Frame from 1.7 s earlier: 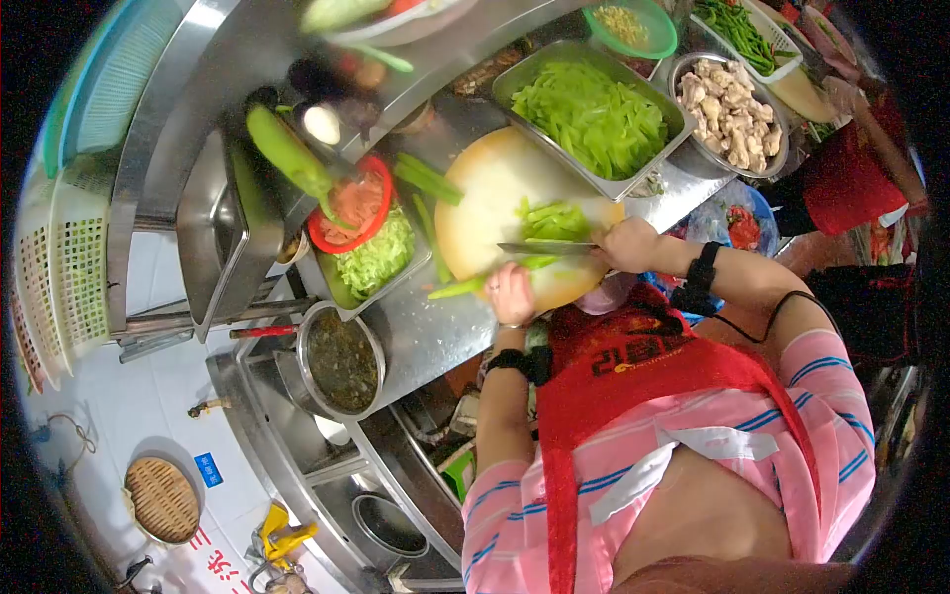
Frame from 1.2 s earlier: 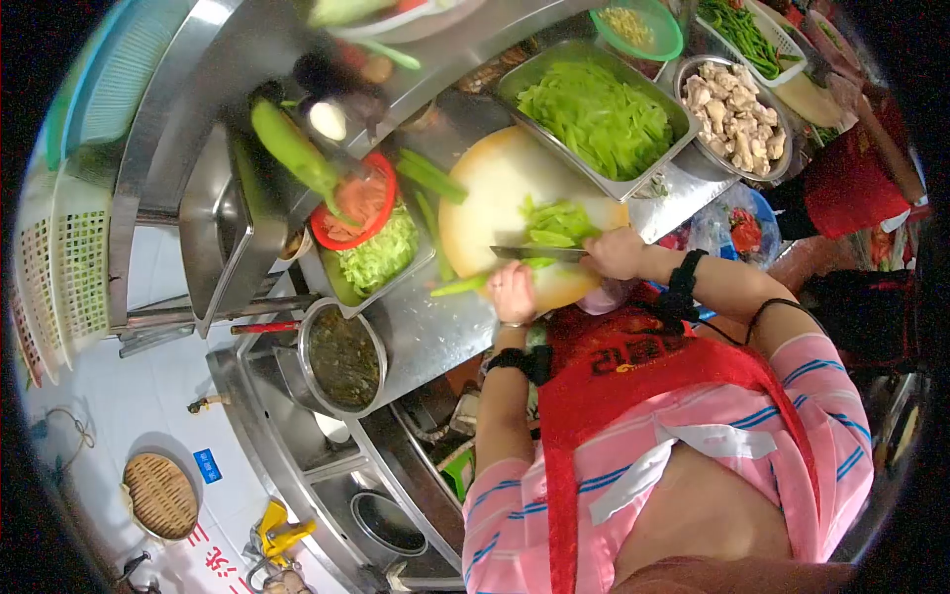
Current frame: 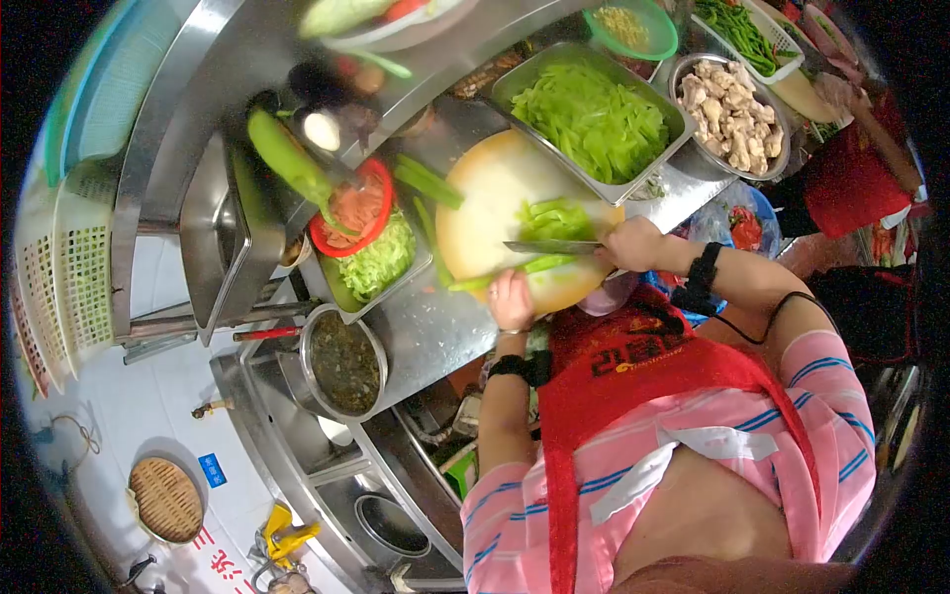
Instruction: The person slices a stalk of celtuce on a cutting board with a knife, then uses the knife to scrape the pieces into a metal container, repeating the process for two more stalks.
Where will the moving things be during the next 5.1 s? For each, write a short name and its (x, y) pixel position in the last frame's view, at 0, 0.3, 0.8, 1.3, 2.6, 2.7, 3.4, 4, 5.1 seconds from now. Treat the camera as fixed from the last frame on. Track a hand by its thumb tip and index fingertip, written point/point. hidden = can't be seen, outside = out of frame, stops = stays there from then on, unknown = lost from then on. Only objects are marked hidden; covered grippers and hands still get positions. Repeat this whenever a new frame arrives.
kitchen knife: (555, 247) (553, 248) (549, 253) (543, 252) (537, 260) (537, 259) (550, 243) (567, 247) (559, 252)
peeled celtuce stalk: (512, 273) (509, 273) (507, 274) (505, 276) (496, 278) (494, 277) (509, 300) (510, 281) (524, 271)
left hand: (522, 280)/(520, 274) (522, 279)/(521, 273) (523, 280)/(520, 272) (523, 280)/(520, 272) (524, 280)/(522, 273) (524, 279)/(521, 272) (485, 264)/(474, 261) (485, 287)/(482, 270) (495, 284)/(491, 273)
right hand: (602, 256)/(616, 245) (602, 261)/(616, 249) (594, 264)/(604, 251) (592, 262)/(605, 250) (581, 270)/(591, 258) (582, 268)/(592, 256) (589, 257)/(604, 247) (621, 261)/(628, 253) (615, 263)/(615, 254)

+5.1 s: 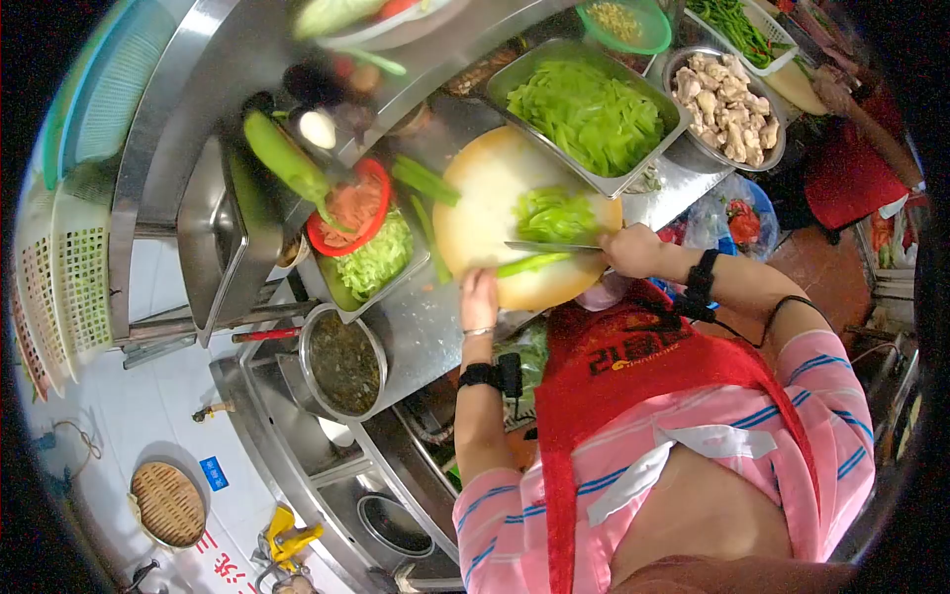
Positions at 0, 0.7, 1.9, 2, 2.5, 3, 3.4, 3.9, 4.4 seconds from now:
kitchen knife: (557, 247) (554, 245) (552, 246) (554, 248) (548, 250) (543, 252) (539, 253) (534, 254) (532, 257)
left hand: (493, 280)/(489, 269) (493, 280)/(490, 270) (506, 275)/(505, 265) (509, 276)/(508, 266) stops
right hand: (613, 256)/(613, 247) (601, 255)/(611, 242) (604, 255)/(614, 242) (601, 257)/(610, 245) (600, 259)/(610, 246) (589, 262)/(599, 248) (598, 260)/(599, 250) (586, 262)/(593, 253) (580, 269)/(588, 253)

